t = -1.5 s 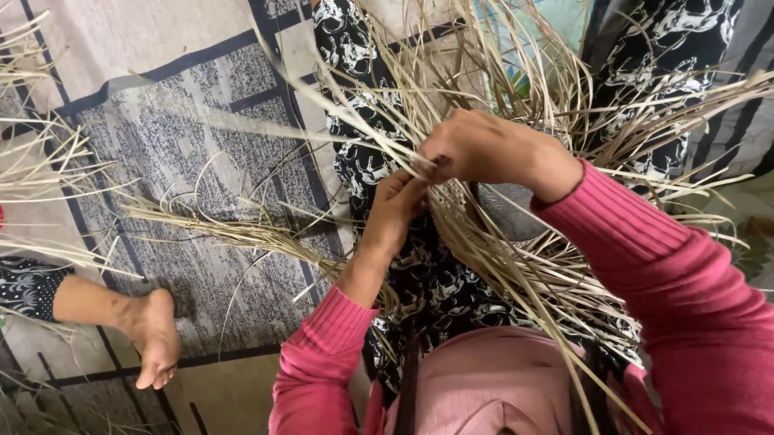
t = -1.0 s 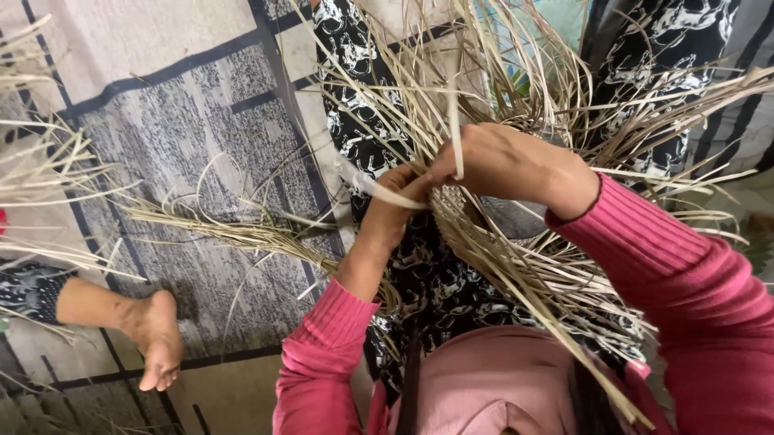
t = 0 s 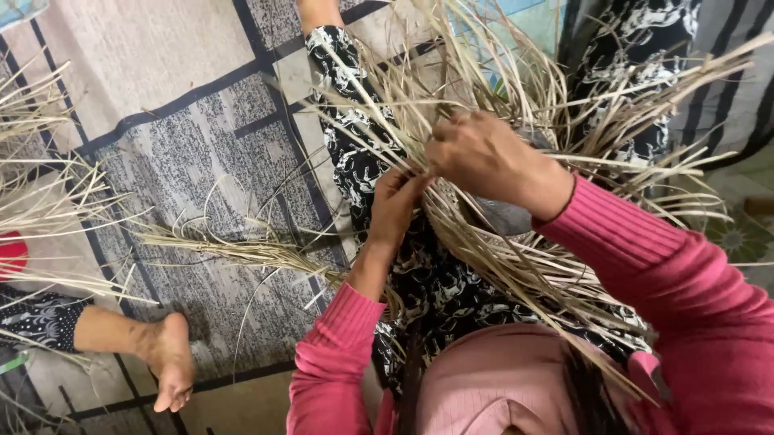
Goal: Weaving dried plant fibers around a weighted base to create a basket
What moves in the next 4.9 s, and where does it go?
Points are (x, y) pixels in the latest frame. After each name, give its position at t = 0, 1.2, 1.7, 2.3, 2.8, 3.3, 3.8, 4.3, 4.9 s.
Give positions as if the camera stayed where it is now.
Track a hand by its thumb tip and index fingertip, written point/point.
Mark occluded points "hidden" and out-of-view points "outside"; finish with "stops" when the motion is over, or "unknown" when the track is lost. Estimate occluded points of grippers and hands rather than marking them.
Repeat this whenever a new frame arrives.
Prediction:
partly woven fiber basket on a grey weighted base: (496, 191) (498, 175) (510, 188) (515, 200) (515, 200) (515, 200) (502, 201) (498, 203) (500, 190)
single long dried fiber strand: hidden (518, 222) (636, 303) (623, 280) (661, 296) (653, 302) hidden hidden hidden
left hand: (431, 174)/(432, 179) (428, 169)/(424, 155) (429, 178)/(402, 171) (629, 305)/(615, 306) (627, 311)/(616, 320) (596, 331)/(609, 337) (589, 370)/(583, 367) (587, 380)/(578, 372) (584, 368)/(588, 362)
right hand: (440, 170)/(445, 161) (532, 270)/(527, 264) (694, 352)/(683, 348) (661, 307)/(649, 312) (702, 292)/(690, 288) (735, 311)/(707, 288) (474, 249)/(476, 230) (464, 252)/(458, 219) (479, 240)/(501, 235)

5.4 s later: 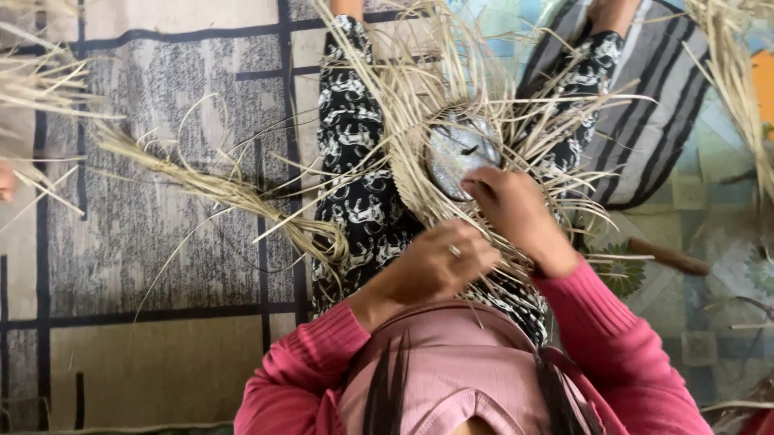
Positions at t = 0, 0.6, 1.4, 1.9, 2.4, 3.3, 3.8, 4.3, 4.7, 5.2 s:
single long dried fiber strand: hidden (610, 241) (613, 252) (520, 215) (503, 209) (657, 146) (543, 126) (220, 210) (264, 242) (342, 186)
left hand: (493, 266)/(493, 263) (567, 238)/(572, 238) (614, 250)/(613, 260) (532, 241)/(535, 248) (522, 239)/(521, 249) (616, 154)/(621, 147) (398, 177)/(406, 183) (232, 245)/(236, 244) (288, 279)/(287, 281) (330, 203)/(330, 191)
right hand: (466, 195)/(465, 189) (647, 256)/(649, 263) (618, 260)/(608, 264) (540, 253)/(544, 254) (527, 248)/(523, 243) outside unknown

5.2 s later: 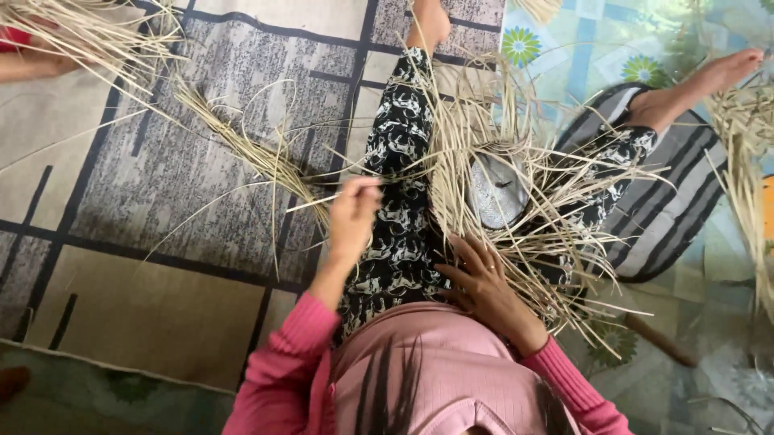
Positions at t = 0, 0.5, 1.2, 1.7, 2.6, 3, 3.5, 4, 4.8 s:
left hand: (372, 192)/(376, 182) (446, 149)/(448, 162) (443, 139)/(437, 142) (442, 91)/(439, 121) (474, 142)/(460, 151) (479, 121)/(477, 131) (490, 109)/(482, 116) (486, 132)/(458, 139) (472, 138)/(464, 145)
right hand: (443, 292)/(436, 265) (482, 295)/(463, 278) (500, 230)/(514, 192) (459, 167)/(486, 147) (492, 149)/(483, 137) (495, 119)/(475, 123) (491, 120)/(499, 124) (514, 1)/(523, 10) (486, 112)/(481, 105)

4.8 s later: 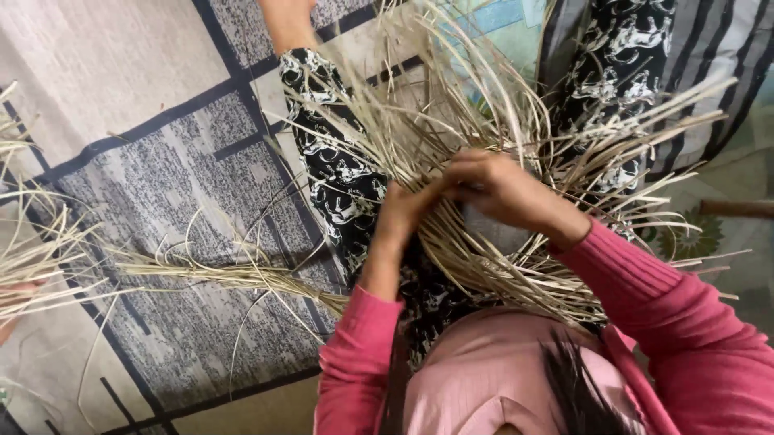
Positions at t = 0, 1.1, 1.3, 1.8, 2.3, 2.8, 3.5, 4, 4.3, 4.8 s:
left hand: (442, 181)/(435, 185) (442, 221)/(435, 201) (435, 206)/(426, 194) (414, 231)/(412, 230) (459, 198)/(463, 205) (457, 215)/(452, 214) (279, 393)/(283, 400) (321, 328)/(309, 318) (446, 218)/(440, 216) (387, 282)/(388, 288)
right hand: (447, 198)/(436, 193) (554, 283)/(541, 279) (588, 262)/(573, 254) (546, 251)/(534, 241) (525, 272)/(517, 266) (526, 287)/(520, 281) (584, 262)/(576, 255) (636, 289)/(628, 278) (606, 308)/(599, 300) (591, 308)/(583, 299)

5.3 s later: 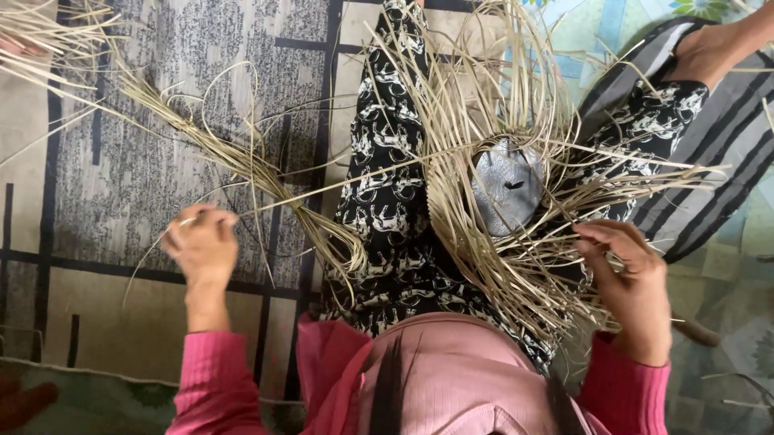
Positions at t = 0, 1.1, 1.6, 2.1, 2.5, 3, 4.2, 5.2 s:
partly woven fiber basket on a grey weighted base: (498, 191) (500, 179) (497, 171) (490, 179) (501, 178) (500, 174) (495, 182) (496, 182)
left hand: (225, 228)/(229, 230) (440, 149)/(442, 153) (442, 136)/(440, 145) (445, 135)/(450, 134) (440, 139)/(449, 143) (443, 136)/(450, 140) (459, 136)/(458, 141) (468, 131)/(473, 138)
right hand: (584, 247)/(581, 229) (481, 171)/(476, 130) (506, 9)/(490, 9) (447, 135)/(454, 131) (454, 156)/(447, 140) (455, 156)/(446, 145) (449, 140)/(470, 141) (445, 129)/(460, 127)

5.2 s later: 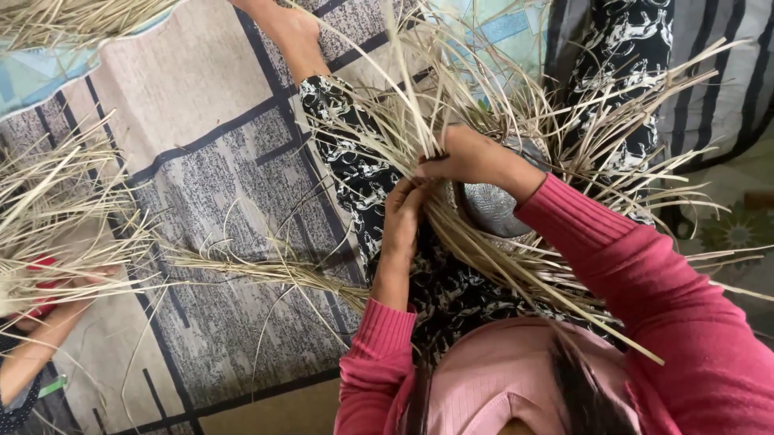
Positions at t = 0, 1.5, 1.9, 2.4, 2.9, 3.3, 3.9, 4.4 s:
left hand: (431, 184)/(440, 185) (430, 182)/(435, 188) (442, 187)/(444, 190) (444, 192)/(442, 194) (442, 190)/(440, 195) (442, 187)/(441, 190) (439, 182)/(438, 174) (443, 176)/(440, 182)
right hand: (413, 187)/(428, 172) (438, 199)/(441, 186) (438, 189)/(446, 180) (443, 191)/(459, 183) (441, 185)/(437, 175) (435, 189)/(432, 181) (435, 172)/(430, 168) (444, 193)/(448, 189)

